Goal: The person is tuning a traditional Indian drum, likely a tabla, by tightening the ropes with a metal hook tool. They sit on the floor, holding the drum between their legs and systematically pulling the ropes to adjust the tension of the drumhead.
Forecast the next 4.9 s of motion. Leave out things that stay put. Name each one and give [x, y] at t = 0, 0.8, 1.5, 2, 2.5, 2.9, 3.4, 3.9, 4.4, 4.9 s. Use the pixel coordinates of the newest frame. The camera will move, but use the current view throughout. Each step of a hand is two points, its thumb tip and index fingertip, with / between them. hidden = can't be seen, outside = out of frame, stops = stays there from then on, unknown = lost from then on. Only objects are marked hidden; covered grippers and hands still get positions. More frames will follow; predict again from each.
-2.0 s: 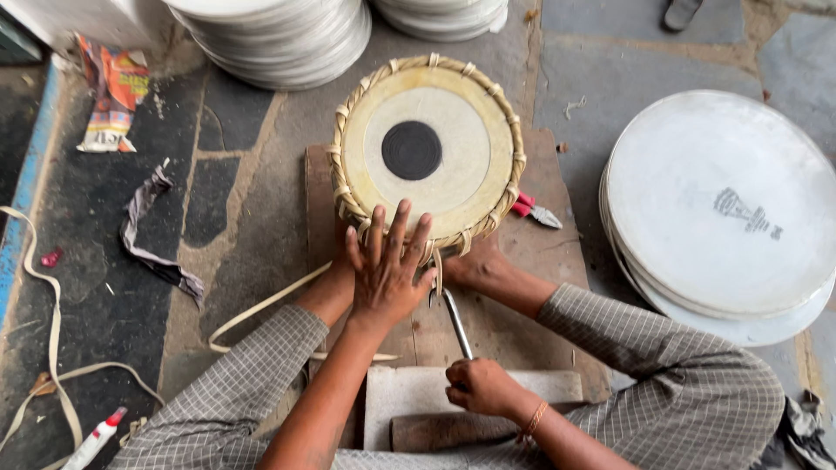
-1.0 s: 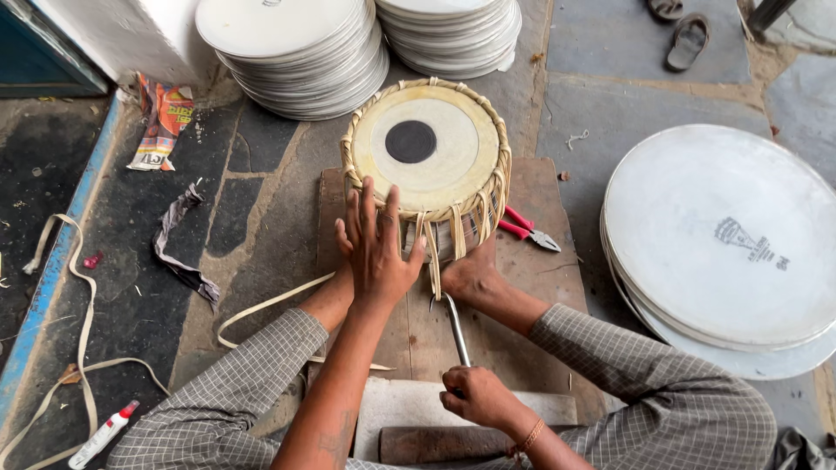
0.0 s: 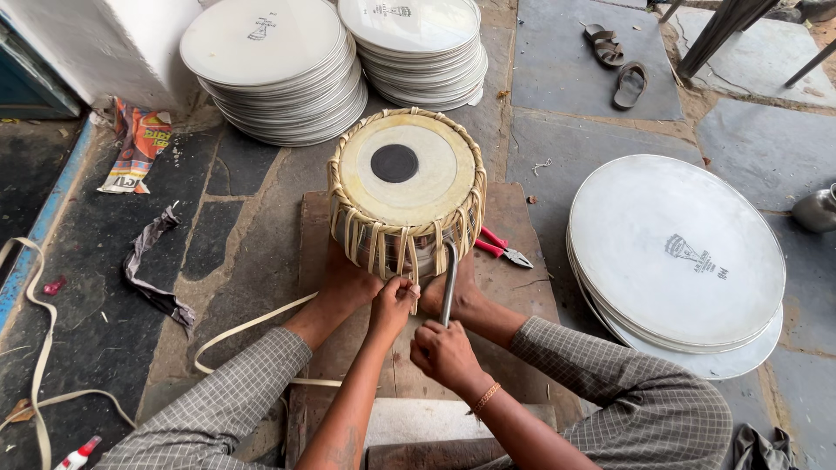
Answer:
tabla drum with leather lacing: [408, 193] [404, 205] [425, 215] [419, 231] [403, 204] [401, 192] [400, 202] [396, 198] [405, 206] [394, 202]
metal hook tool: [448, 290] [452, 314] [452, 316] [457, 354] [450, 344] [447, 248] [454, 311] [440, 332] [445, 335] [427, 346]
left hand: [417, 285]/[413, 288] [414, 288]/[405, 278] [393, 257]/[358, 170] [402, 264]/[359, 205] [430, 225]/[433, 243] [420, 241]/[406, 251] [419, 240]/[406, 252] [423, 217]/[428, 225] [442, 228]/[427, 222] [413, 289]/[411, 293]
right hand: [416, 348]/[428, 349] [427, 341]/[440, 349] [448, 333]/[463, 347] [459, 367]/[476, 378] [427, 399]/[452, 398] [420, 299]/[420, 292] [454, 356]/[462, 365] [418, 374]/[438, 376] [436, 364]/[447, 373] [419, 398]/[440, 397]

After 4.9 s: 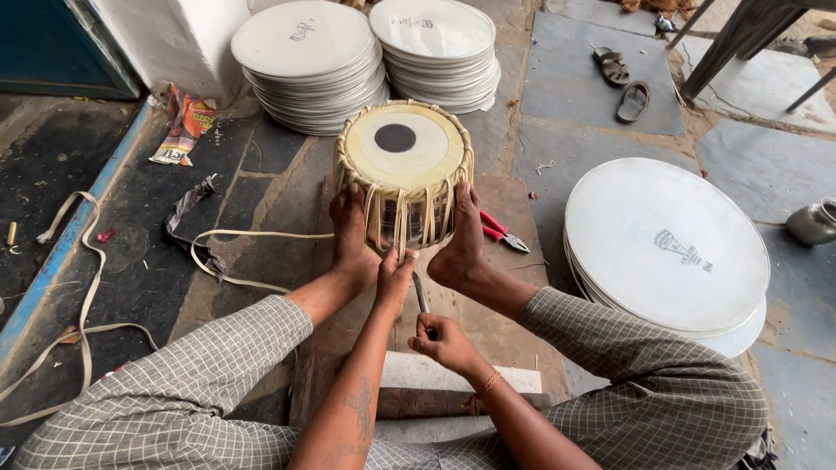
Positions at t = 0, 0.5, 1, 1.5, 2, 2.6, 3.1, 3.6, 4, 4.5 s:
tabla drum with leather lacing: [402, 176] [404, 182] [394, 162] [396, 176] [400, 179] [414, 161] stops
metal hook tool: [422, 302] [448, 249] [442, 244] [435, 295] [435, 309] [436, 323] [442, 327] [440, 321] [446, 317] [452, 312]
left hand: [414, 257]/[412, 262] [401, 255]/[410, 267] [393, 226]/[390, 217] [424, 249]/[421, 263] [374, 230]/[375, 231] [355, 168]/[344, 148] [348, 156]/[343, 140] [353, 154]/[344, 140] [356, 148]/[346, 137] [355, 142]/[341, 136]
right hand: [412, 346]/[431, 346] [423, 294]/[428, 292] [435, 278]/[441, 284] [437, 322]/[445, 325] [438, 333]/[451, 333] [442, 275]/[448, 270] [416, 236]/[414, 224] [408, 236]/[409, 218] [416, 236]/[412, 223] [408, 237]/[413, 226]

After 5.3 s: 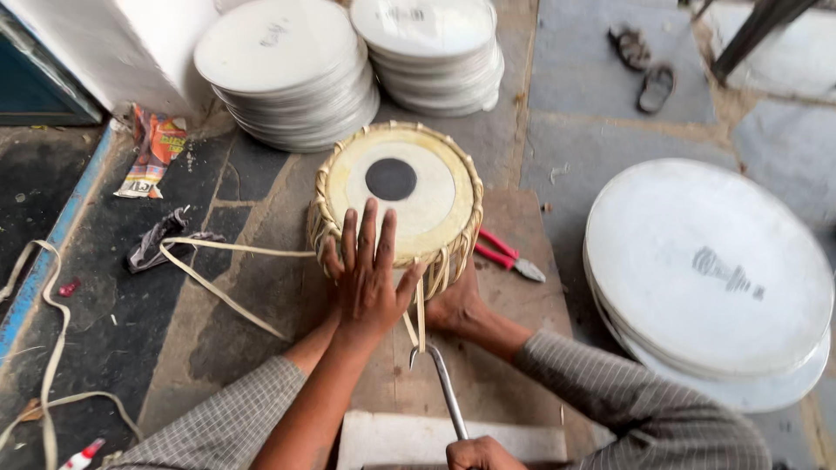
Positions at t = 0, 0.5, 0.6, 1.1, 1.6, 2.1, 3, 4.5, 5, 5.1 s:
tabla drum with leather lacing: [396, 209] [398, 223] [398, 226] [397, 225] [393, 222] [383, 206] [382, 224] [395, 185] [389, 205] [391, 210]
metal hook tool: [448, 396] [438, 411] [437, 412] [436, 410] [429, 407] [416, 288] [418, 325] [416, 284] [433, 350] [425, 357]
left hand: [423, 259]/[386, 205] [436, 307]/[411, 255] [435, 309]/[411, 256] [429, 314]/[408, 263] [421, 323]/[415, 337] [398, 273]/[394, 277] [387, 296]/[385, 303] [385, 245]/[385, 256] [428, 265]/[420, 278] [420, 279]/[416, 289]
right hand: [393, 287]/[394, 235] [405, 298]/[406, 249] [406, 298]/[408, 247] [404, 305]/[405, 262] [397, 299]/[400, 264] [390, 343]/[383, 333] [404, 333]/[420, 346] [397, 333]/[411, 333] [420, 378]/[439, 383] [425, 391]/[440, 399]

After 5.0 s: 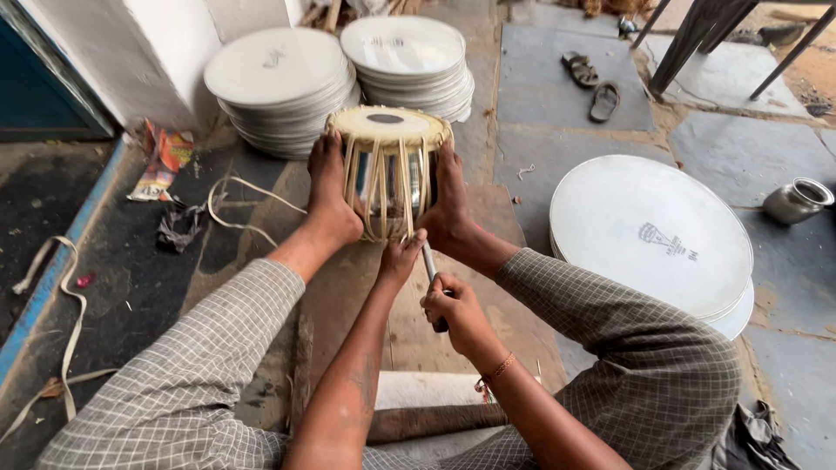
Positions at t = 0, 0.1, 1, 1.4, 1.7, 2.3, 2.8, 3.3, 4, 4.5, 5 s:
tabla drum with leather lacing: [389, 170] [391, 172] [385, 173] [379, 178] [376, 181] [388, 181] [381, 179] [376, 177] [388, 190] [376, 182] [386, 193]
metal hook tool: [431, 273] [425, 276] [414, 235] [419, 273] [410, 268] [430, 235] [415, 258] [403, 265] [429, 306] [408, 229] [438, 296]
left hand: [422, 231]/[415, 247] [416, 242]/[413, 256] [391, 221]/[382, 238] [373, 201]/[321, 148] [356, 203]/[320, 143] [394, 222]/[392, 225] [372, 229]/[366, 237] [404, 262]/[425, 277] [408, 250]/[386, 235] [374, 234]/[374, 242] [390, 182]/[376, 199]
right hand: [422, 297]/[438, 300] [426, 304]/[439, 310] [403, 271]/[415, 273] [412, 318]/[425, 316] [404, 314]/[417, 314] [406, 280]/[415, 279] [408, 293]/[417, 295] [418, 270]/[416, 301] [412, 348]/[429, 363] [378, 277]/[381, 272] [430, 348]/[447, 350]

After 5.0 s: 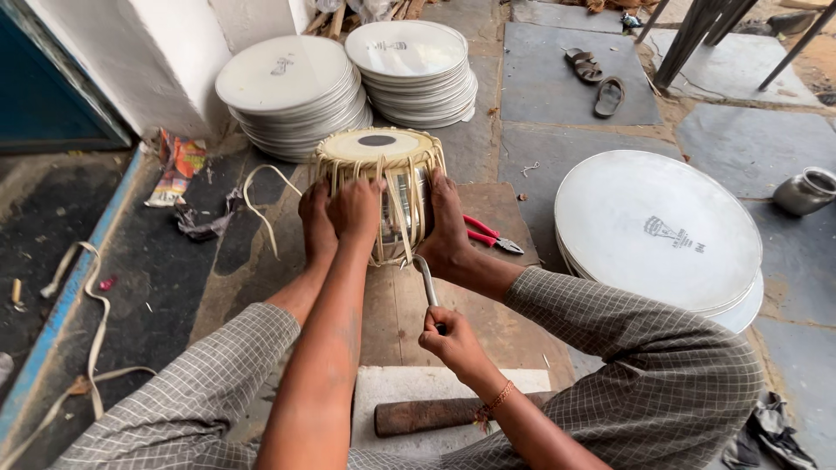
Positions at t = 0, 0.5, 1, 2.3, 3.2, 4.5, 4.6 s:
tabla drum with leather lacing: [378, 191] [370, 191] [385, 127] [389, 175] [396, 177] [401, 168] [386, 183]
metal hook tool: [430, 290] [408, 282] [414, 237] [429, 237] [440, 272] [447, 276] [436, 296]
left hand: [382, 180]/[369, 196] [396, 193]/[386, 204] [401, 187]/[394, 186] [380, 221]/[381, 226] [390, 219]/[382, 226] [411, 172]/[393, 180] [418, 196]/[394, 209]
right hand: [423, 341]/[440, 342] [398, 323]/[410, 324] [397, 300]/[410, 297] [398, 281]/[408, 281] [430, 311]/[440, 309] [436, 333]/[450, 333] [428, 339]/[441, 336]

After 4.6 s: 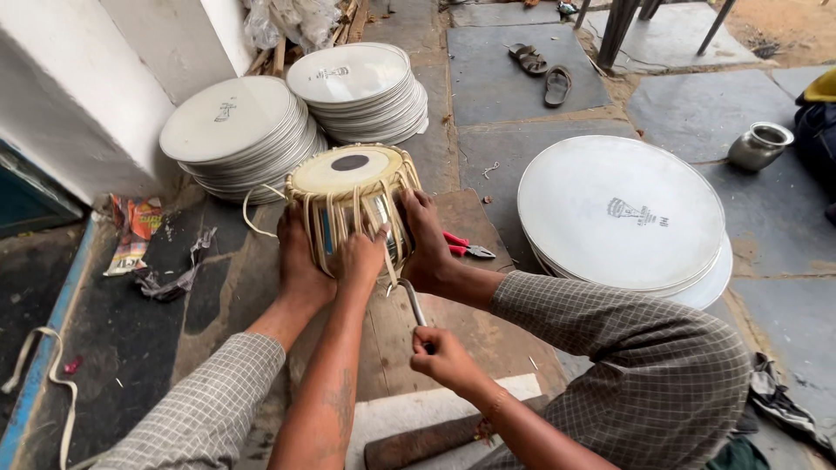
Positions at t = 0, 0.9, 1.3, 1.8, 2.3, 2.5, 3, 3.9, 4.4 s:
tabla drum with leather lacing: [350, 206] [342, 172] [339, 193] [364, 207] [358, 218] [353, 212] [346, 203] [348, 221] [353, 204]
metal hook tool: [417, 311] [383, 255] [387, 299] [410, 241] [414, 290] [404, 316] [392, 285] [406, 328] [394, 284]
left hand: [386, 213]/[366, 230] [368, 197]/[360, 198] [365, 228]/[358, 233] [357, 240]/[360, 244] [357, 254]/[354, 258] [389, 262]/[400, 277] [368, 231]/[363, 243] [367, 246]/[394, 264] [377, 207]/[376, 214]
right hand: [414, 356]/[427, 351] [381, 303]/[394, 301] [382, 346]/[393, 341] [389, 284]/[398, 282] [416, 322]/[427, 325] [409, 349]/[423, 340] [398, 334]/[410, 329] [411, 378]/[422, 369] [387, 320]/[398, 316]

